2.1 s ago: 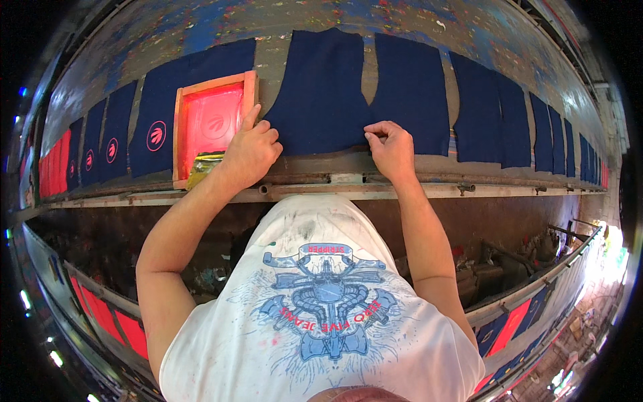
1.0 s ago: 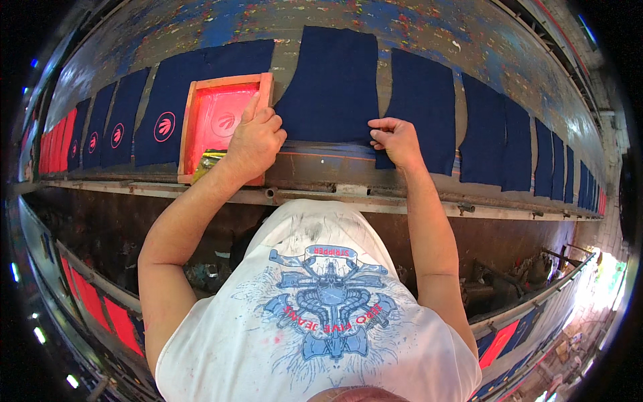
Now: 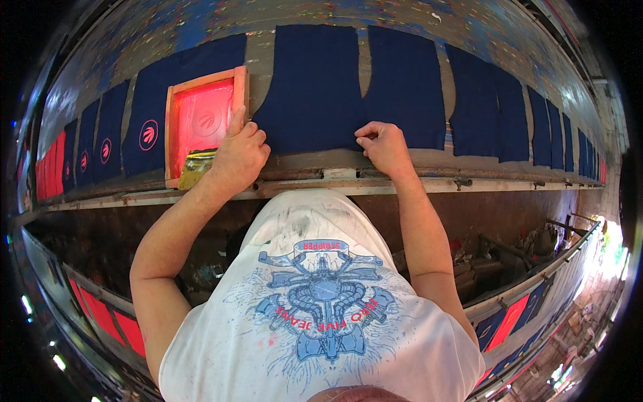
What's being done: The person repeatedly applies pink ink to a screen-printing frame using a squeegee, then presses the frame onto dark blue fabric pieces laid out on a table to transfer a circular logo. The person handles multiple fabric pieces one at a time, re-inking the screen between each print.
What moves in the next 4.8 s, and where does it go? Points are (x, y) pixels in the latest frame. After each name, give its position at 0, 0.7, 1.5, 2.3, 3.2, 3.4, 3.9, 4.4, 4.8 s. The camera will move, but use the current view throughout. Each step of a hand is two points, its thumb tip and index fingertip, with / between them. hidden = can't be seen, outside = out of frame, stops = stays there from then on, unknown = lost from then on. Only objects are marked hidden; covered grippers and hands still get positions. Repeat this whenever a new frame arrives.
wooden screen-printing frame: (205, 127) (205, 127) (205, 127) (220, 129) (219, 131) (219, 132) (222, 133) (228, 132) (223, 128)
yellow squeegee: (197, 168) (197, 168) hidden (202, 102) (195, 109) (193, 110) (203, 170) (193, 170) (193, 170)
left hand: (258, 154)/(257, 153) (288, 137)/(292, 111) (299, 108)/(301, 85) (184, 143)/(187, 131) (181, 144)/(183, 134) (183, 142)/(182, 131) (188, 153)/(181, 129) (191, 151)/(183, 137) (186, 154)/(177, 139)
right hand: (360, 138)/(358, 135) (361, 142)/(363, 141) (305, 160)/(305, 154) (223, 101)/(213, 96) (219, 111)/(200, 104) (220, 116)/(201, 108) (217, 193)/(204, 177) (231, 63)/(233, 62) (250, 65)/(256, 69)

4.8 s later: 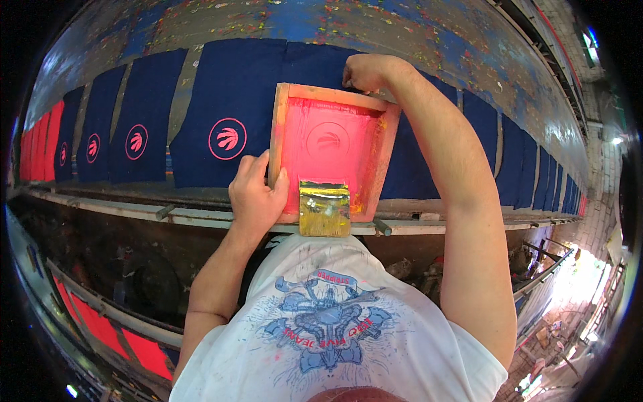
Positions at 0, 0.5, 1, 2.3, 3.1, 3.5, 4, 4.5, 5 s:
wooden screen-printing frame: (332, 153) (326, 143) (394, 137) (429, 170) stops
yellow squeegee: (325, 209) (325, 209) (325, 209) (431, 197) (439, 171) (441, 141) (426, 206) (432, 190) (428, 168)
left hand: (282, 173)/(269, 153) (268, 162)/(262, 143) (322, 145)/(318, 129) (389, 175)/(377, 149) (383, 167)/(388, 149) (386, 168)/(384, 153) (385, 164)/(391, 147) (380, 161)/(387, 139) (380, 150)/(384, 143)
right hand: (355, 86)/(355, 89) (407, 57)/(399, 45) (416, 212)/(426, 186) (440, 206)/(434, 192) (439, 183)/(433, 167) (449, 152)/(438, 134) (429, 224)/(423, 209) (432, 205)/(430, 189) (433, 180)/(427, 165)

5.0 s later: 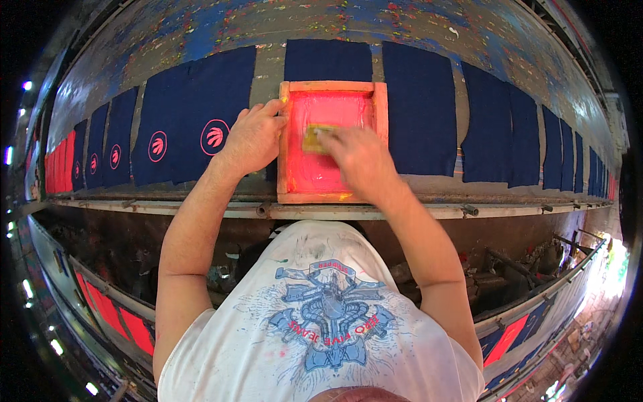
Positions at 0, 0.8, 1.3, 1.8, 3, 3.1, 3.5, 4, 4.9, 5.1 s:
wooden screen-printing frame: (333, 142) (337, 143) (337, 144) (337, 143) (332, 141) (333, 140) (335, 139) (329, 133) (238, 21) (241, 19)
yellow squeegee: (321, 139) (325, 177) (332, 114) (335, 145) (254, 18) stops
left hand: (273, 132)/(282, 124) (284, 129)/(287, 123) (285, 128)/(287, 121) (285, 128)/(287, 121) (290, 151)/(278, 142) (291, 149)/(280, 143) (290, 155)/(283, 143) (274, 154)/(265, 133) (216, 32)/(209, 44) (218, 33)/(212, 45)
right hand: (339, 153)/(325, 137) (344, 194)/(327, 179) (356, 126)/(339, 112) (367, 148)/(347, 135) (341, 87)/(344, 74) (330, 74)/(337, 69) (322, 70)/(335, 77) (332, 67)/(329, 77) (453, 195)/(452, 181) (449, 212)/(449, 199)

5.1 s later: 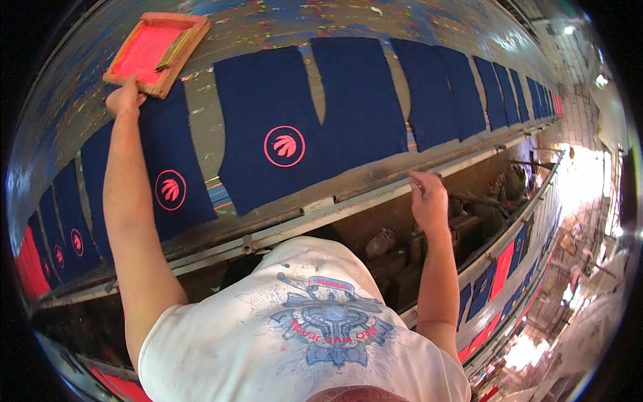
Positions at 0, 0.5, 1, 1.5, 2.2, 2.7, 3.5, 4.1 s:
dark blue fabric piece: (359, 100) (359, 100) (349, 100) (351, 73) (340, 85) (342, 97) (349, 100) (344, 107)
left hand: (137, 74)/(133, 88) (146, 94)/(148, 90) (347, 171)/(346, 158) (317, 124)/(316, 112) (303, 137)/(307, 124) (303, 151)/(295, 132) (307, 152)/(299, 133) (307, 171)/(304, 151)
right hand: (414, 183)/(411, 172) (409, 150)/(413, 147) (388, 138)/(391, 140) (394, 79)/(401, 81) (387, 110)/(384, 106) (391, 132)/(387, 130) (400, 125)/(396, 124) (389, 149)/(385, 145)

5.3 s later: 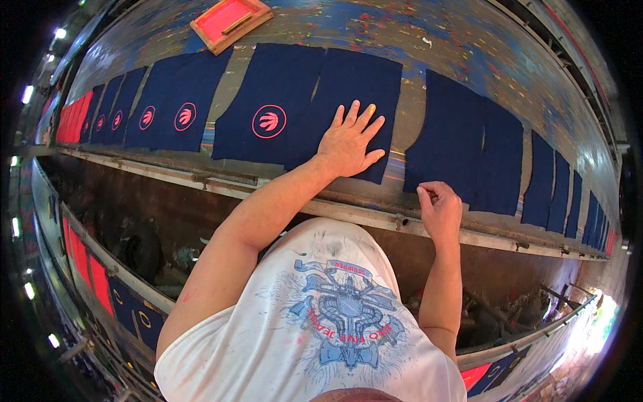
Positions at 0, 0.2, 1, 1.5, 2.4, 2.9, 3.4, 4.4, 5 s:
wooden screen-printing frame: (230, 22) (230, 22) (230, 22) (236, 26) (335, 122) (350, 145) stops
yellow squeegee: (237, 23) (237, 23) (237, 23) (237, 23) (237, 23) (237, 23) (237, 23) (330, 181) (355, 180)
left hand: (380, 152)/(380, 117) (372, 150)/(364, 112) (232, 53)/(231, 58) (215, 40)/(207, 34) (286, 140)/(290, 122) (309, 157)/(313, 150) (312, 159)/(316, 154) (306, 158)/(308, 156) (310, 159)/(313, 140)
right hand: (420, 189)/(422, 188) (421, 185)/(423, 183) (428, 185)/(421, 166) (414, 218)/(415, 211) (382, 181)/(391, 153) (384, 195)/(396, 169) (387, 194)/(397, 172) (347, 197)/(338, 176) (369, 186)/(359, 168)

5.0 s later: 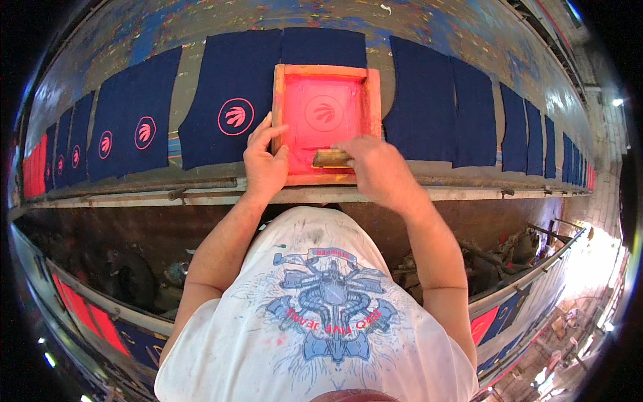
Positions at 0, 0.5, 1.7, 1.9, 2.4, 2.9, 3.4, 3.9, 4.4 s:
yellow squeegee: (333, 158) (331, 153) (350, 82) (344, 81) (292, 83) (333, 147) (332, 153) (312, 77) (310, 155)
left hand: (284, 147)/(285, 127) (282, 152)/(282, 121) (282, 140)/(285, 119) (281, 140)/(284, 125) (279, 141)/(280, 130) (271, 137)/(275, 120) stops
right hand: (355, 164)/(340, 148) (351, 181)/(342, 162) (365, 108)/(375, 100) (364, 105)/(372, 94) (334, 99)/(317, 87) (339, 172)/(329, 156) (340, 178)/(329, 159) (344, 95)/(324, 79) (343, 179)/(325, 163)

